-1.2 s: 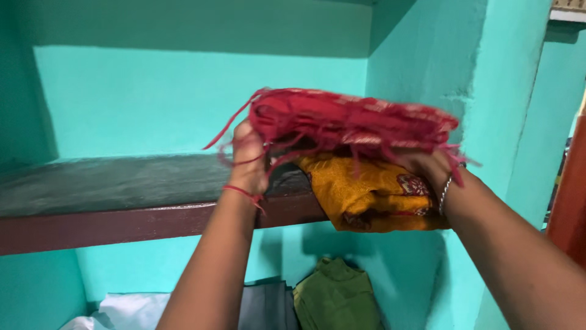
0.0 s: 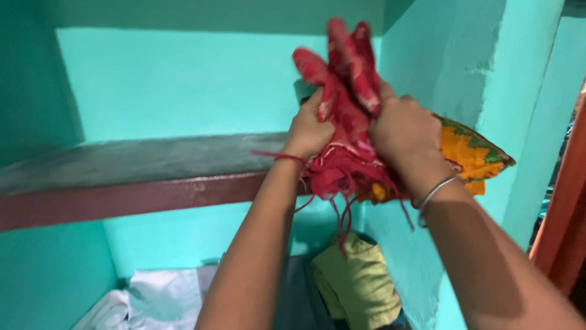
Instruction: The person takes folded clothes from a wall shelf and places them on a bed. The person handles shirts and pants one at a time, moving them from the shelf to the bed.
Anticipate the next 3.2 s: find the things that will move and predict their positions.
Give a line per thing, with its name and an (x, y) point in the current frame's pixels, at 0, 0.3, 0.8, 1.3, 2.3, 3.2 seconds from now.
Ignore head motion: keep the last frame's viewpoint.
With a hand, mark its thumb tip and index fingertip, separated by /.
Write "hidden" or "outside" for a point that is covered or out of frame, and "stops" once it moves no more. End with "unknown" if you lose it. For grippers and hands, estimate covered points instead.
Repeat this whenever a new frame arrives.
red patterned cloth with tassels: (346, 115) (358, 112) (301, 152) outside hidden hidden
left hand: (326, 121)/(322, 86) (327, 121)/(321, 76) (210, 129)/(211, 100) unknown
right hand: (381, 117)/(383, 86) (398, 125)/(403, 85) (357, 145)/(350, 118) (42, 324)/(35, 263) unknown

